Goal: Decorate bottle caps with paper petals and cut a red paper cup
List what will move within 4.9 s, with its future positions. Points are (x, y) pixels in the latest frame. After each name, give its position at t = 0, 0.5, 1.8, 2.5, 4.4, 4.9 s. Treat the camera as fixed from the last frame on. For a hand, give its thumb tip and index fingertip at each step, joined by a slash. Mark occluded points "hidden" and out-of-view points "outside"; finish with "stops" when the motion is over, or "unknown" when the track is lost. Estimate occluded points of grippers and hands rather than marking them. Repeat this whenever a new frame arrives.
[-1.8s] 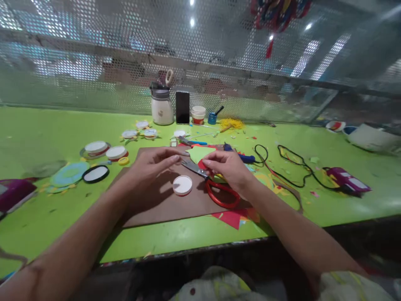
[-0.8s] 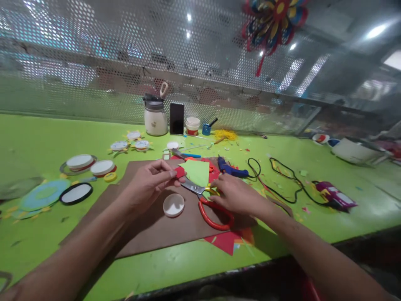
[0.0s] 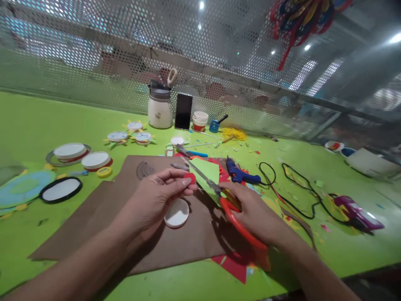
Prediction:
red and yellow handled scissors: (218, 190) (222, 189) (216, 205) (216, 205) hidden (221, 210)
left hand: (193, 181)/(190, 175) (191, 177)/(187, 174) (191, 177)/(189, 179) (191, 172)/(185, 181) stops
right hand: (224, 209)/(215, 191) (224, 214)/(216, 208) (225, 209)/(208, 216) (225, 210)/(205, 219) unknown

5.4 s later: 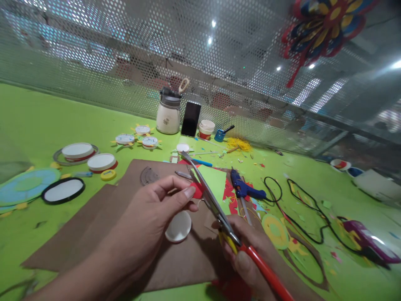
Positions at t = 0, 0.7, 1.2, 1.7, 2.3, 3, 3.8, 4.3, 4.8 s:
small red paper hexagon: (197, 191) (197, 189) (196, 185) (214, 207) (220, 211) (224, 219) (225, 214) (227, 212) (224, 211)
red and yellow handled scissors: (227, 227) (226, 207) (213, 211) (210, 202) stops
left hand: (200, 186)/(195, 196) (199, 187)/(196, 193) (199, 187)/(198, 181) (218, 214)/(212, 195) (219, 222)/(214, 198) (235, 235)/(223, 209) (233, 231)/(222, 208) (214, 217)/(214, 197) (221, 214)/(214, 212)
right hand: (230, 257)/(211, 229) (221, 223)/(219, 207) (222, 227)/(218, 209) (221, 208)/(215, 213) (226, 214)/(225, 218) (231, 216)/(232, 227) (236, 218)/(231, 225) (236, 223)/(235, 223) (232, 218)/(228, 220)

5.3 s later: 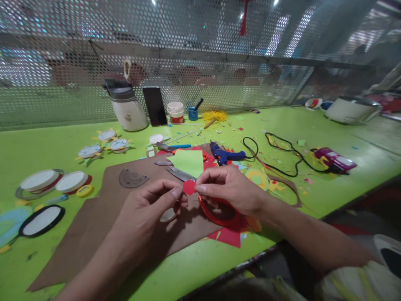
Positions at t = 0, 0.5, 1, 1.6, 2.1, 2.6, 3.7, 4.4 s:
small red paper hexagon: (189, 187) (189, 188) (191, 191) (190, 196) (175, 206) (169, 210) (165, 210) (165, 210)
left hand: (183, 190)/(182, 196) (188, 189)/(186, 198) (190, 192)/(186, 203) (158, 201)/(166, 170) (171, 228)/(173, 200) (173, 223)/(172, 200) (170, 222)/(167, 187) (169, 222)/(167, 196)
right hand: (194, 190)/(198, 193) (194, 190)/(199, 194) (194, 192)/(199, 194) (195, 194)/(198, 199) (178, 203)/(181, 207) (173, 205)/(175, 211) (171, 251)/(169, 214) (170, 253)/(168, 216)

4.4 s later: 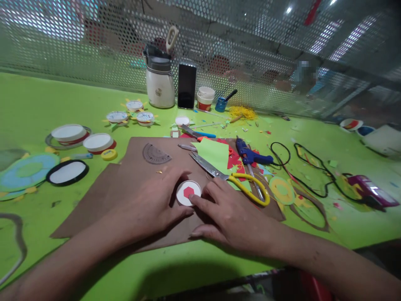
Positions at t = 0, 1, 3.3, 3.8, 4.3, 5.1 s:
left hand: (190, 206)/(189, 179) (179, 206)/(183, 208) unknown
right hand: (192, 238)/(189, 199) (229, 177)/(241, 192) (199, 214)/(196, 194) (274, 150)/(269, 152) (260, 159)/(257, 163) (205, 126)/(206, 121)

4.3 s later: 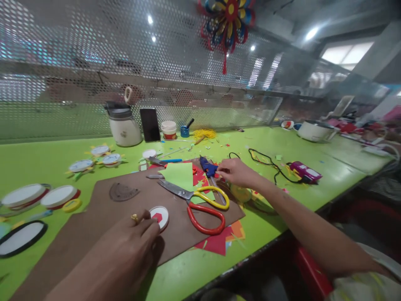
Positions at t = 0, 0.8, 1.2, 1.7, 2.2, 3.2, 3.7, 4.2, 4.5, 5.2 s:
translucent white pen: (155, 176) (155, 176) (155, 176) (152, 180) (153, 121) (212, 177) (190, 196) (183, 199) (185, 200) (179, 205)
left hand: (156, 237)/(162, 242) (153, 246)/(159, 253) (154, 236)/(156, 250) (156, 249)/(154, 261) (156, 246)/(156, 255) (160, 262)/(163, 258) (159, 250)/(159, 257) (165, 257)/(163, 256) (163, 256)/(160, 260) (158, 261)/(159, 264)
right hand: (218, 173)/(217, 177) (171, 157)/(172, 152) (223, 140)/(226, 146) (148, 181)/(150, 175) (152, 114)/(150, 118) (200, 180)/(189, 185) (173, 204)/(169, 209) (167, 205)/(167, 207) (171, 206)/(170, 209) (163, 211)/(162, 214)

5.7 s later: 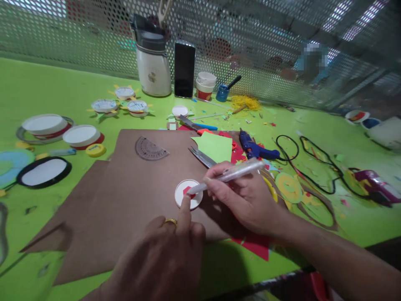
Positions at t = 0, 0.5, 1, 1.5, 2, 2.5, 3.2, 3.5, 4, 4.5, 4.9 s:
translucent white pen: (227, 177) (216, 166) (201, 172) (199, 172) (199, 172) (193, 169) (193, 164) (193, 163) (191, 167) (194, 161) (196, 161)
left hand: (182, 243)/(190, 244) (191, 250)/(194, 237) (193, 246)/(202, 227) (194, 245)/(202, 223) (198, 247)/(203, 224) (198, 254)/(202, 230) (207, 246)/(197, 238) (210, 250)/(199, 232) (200, 241)/(195, 234) (201, 239)/(192, 236) (199, 239)/(190, 242)
right hand: (207, 183)/(204, 188) (196, 177)/(196, 190) (178, 191)/(186, 202) (177, 191)/(185, 200) (177, 187)/(185, 199) (175, 187)/(182, 196) (176, 178)/(184, 191) (175, 176)/(183, 189) (174, 183)/(182, 195) (176, 174)/(185, 186) (179, 171)/(187, 184)

